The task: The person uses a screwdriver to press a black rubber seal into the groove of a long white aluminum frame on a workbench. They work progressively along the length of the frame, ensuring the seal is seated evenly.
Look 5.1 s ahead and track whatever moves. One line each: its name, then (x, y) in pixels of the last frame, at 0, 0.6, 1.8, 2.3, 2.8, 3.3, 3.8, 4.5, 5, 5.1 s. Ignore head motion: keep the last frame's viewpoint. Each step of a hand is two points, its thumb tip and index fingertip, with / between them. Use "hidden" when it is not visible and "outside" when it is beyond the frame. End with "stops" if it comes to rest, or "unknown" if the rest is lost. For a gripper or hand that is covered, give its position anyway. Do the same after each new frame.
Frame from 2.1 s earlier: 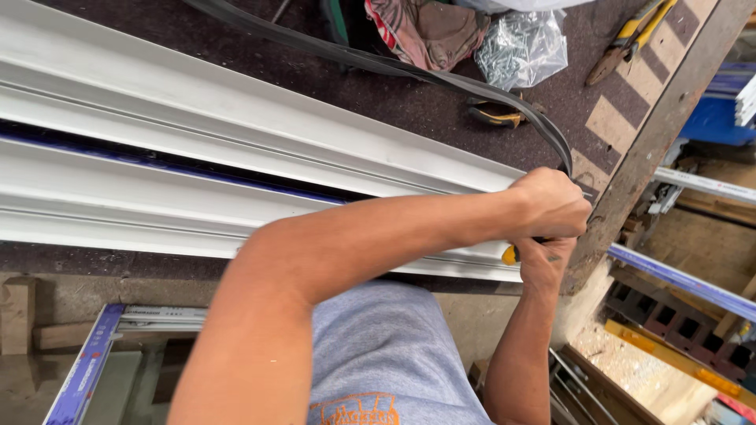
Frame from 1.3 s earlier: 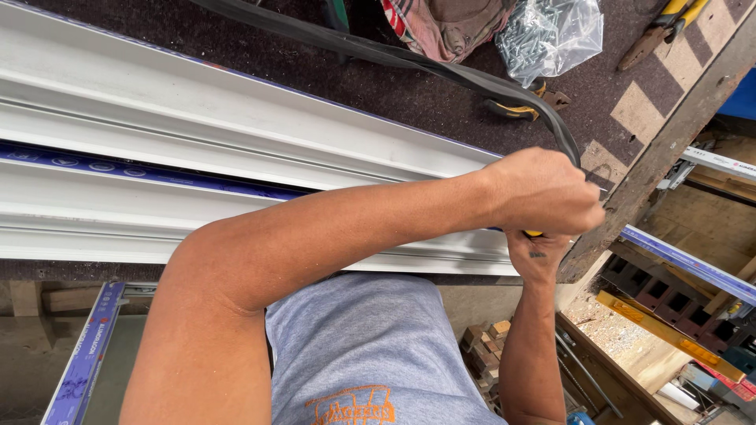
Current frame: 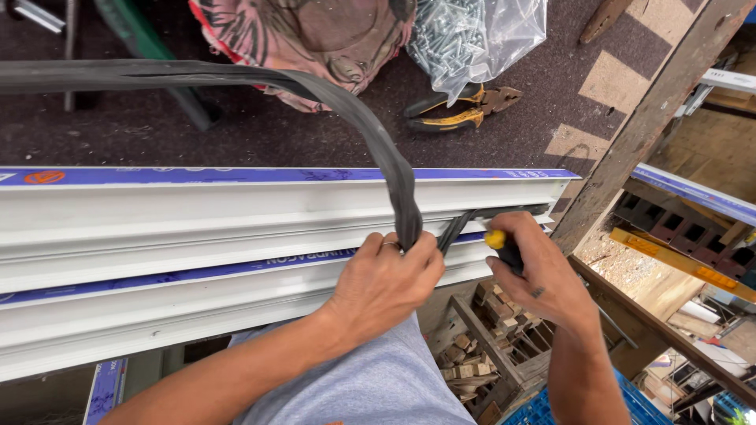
yellow and black screwdriver: (503, 244) (489, 231) (476, 229) (482, 227) (474, 230) (469, 230) (585, 232) (573, 303) (537, 276) (564, 294)
long black rubber seal strip: (319, 90) (323, 93) (334, 90) (337, 89) (334, 91) (334, 94) (331, 94) (366, 48) (365, 52) (361, 43)
left hand: (414, 268)/(420, 251) (437, 243)/(438, 227) (428, 233)/(416, 239) (433, 234)/(422, 237) (431, 232)/(419, 241) (429, 231)/(417, 242) (424, 227)/(417, 238) (442, 218)/(430, 226) (445, 214)/(430, 220) (444, 214)/(429, 220)
right hand: (488, 258)/(492, 218) (493, 245)/(482, 213) (484, 245)/(486, 226) (485, 238)/(482, 207) (476, 242)/(476, 216) (480, 241)/(479, 221) (556, 238)/(574, 201) (549, 307)/(579, 294) (530, 287)/(559, 270) (523, 287)/(556, 274)

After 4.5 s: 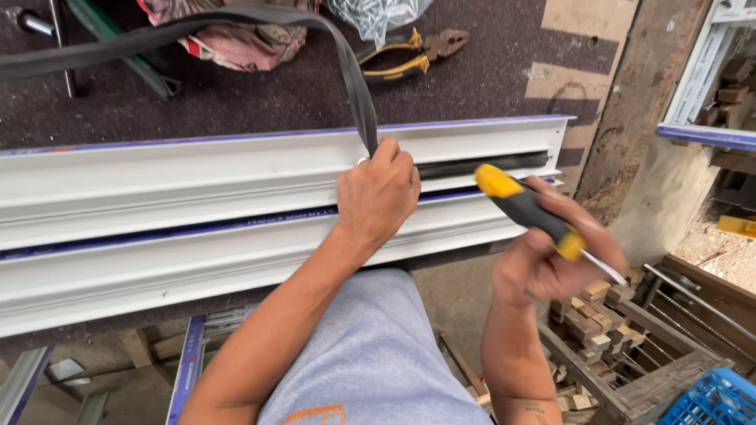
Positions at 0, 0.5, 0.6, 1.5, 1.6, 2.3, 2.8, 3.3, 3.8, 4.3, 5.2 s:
yellow and black screwdriver: (537, 216) (494, 195) (527, 209) (521, 233) (455, 202) (456, 173) (449, 205) (488, 229) (482, 208) (426, 204) (441, 209)
long black rubber seal strip: (295, 19) (294, 21) (288, 14) (279, 31) (283, 30) (280, 17) (270, 34) (268, 38) (260, 33) (247, 38) (161, 65)
left hand: (411, 170)/(400, 179) (413, 166)/(400, 174) (413, 166)/(399, 174) (395, 168)/(383, 171) (396, 166)/(384, 167) (397, 170)/(384, 161) (385, 168)/(378, 161) (382, 169)/(379, 165) (380, 172)/(375, 164) (382, 176)/(370, 162) (342, 175)/(344, 167)
right hand: (511, 224)/(543, 206) (488, 207)/(517, 186) (482, 209)/(514, 190) (467, 216)/(496, 195) (455, 204)/(486, 185) (445, 186)/(470, 170) (445, 205)/(472, 190) (452, 222)/(484, 207) (458, 219)/(491, 202) (422, 212)/(449, 198) (432, 225)/(458, 204)

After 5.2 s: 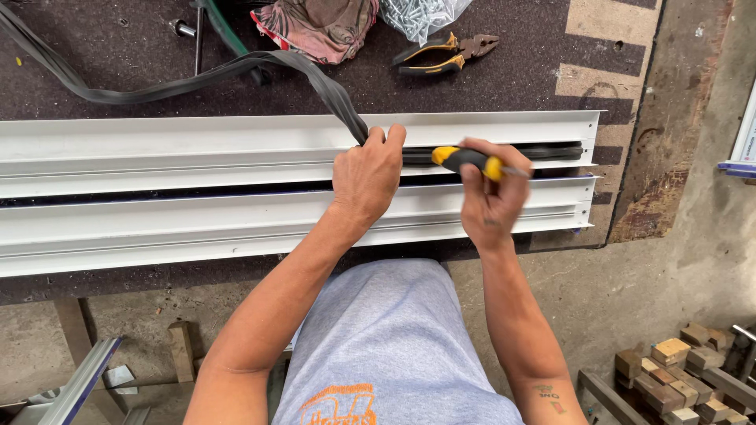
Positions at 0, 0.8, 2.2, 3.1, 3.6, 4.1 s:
yellow and black screwdriver: (474, 162) (445, 165) (450, 153) stops
long black rubber seal strip: (260, 57) (257, 55) (31, 151) (147, 180) (227, 152) (110, 215)
left hand: (388, 153)/(390, 145) (393, 151)/(389, 146) (221, 134)/(239, 120) (352, 166)/(389, 153) (364, 168)/(389, 156) (387, 160)/(399, 156)
right hand: (466, 176)/(489, 157) (447, 172)/(471, 155) (442, 150)/(462, 133) (442, 149)/(464, 133) (449, 141)/(472, 129) (449, 137)/(472, 127)

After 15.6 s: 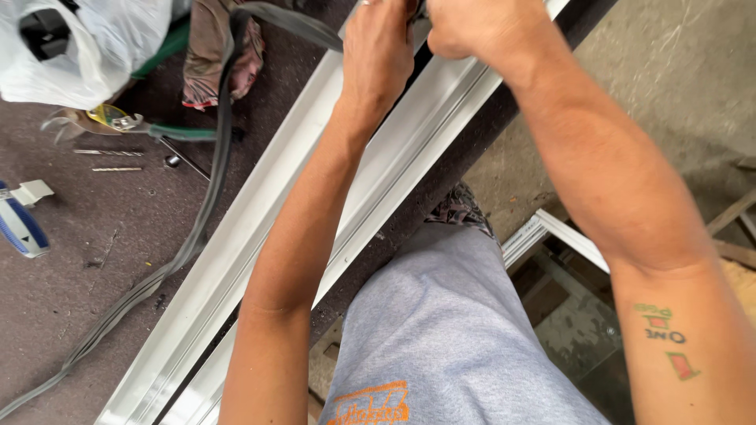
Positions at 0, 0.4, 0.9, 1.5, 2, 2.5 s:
yellow and black screwdriver: hidden (439, 18) (446, 23) (441, 18) (456, 14) (438, 18)
left hand: (403, 24)/(407, 6) (399, 40)/(403, 34) (400, 26)/(404, 26) stops

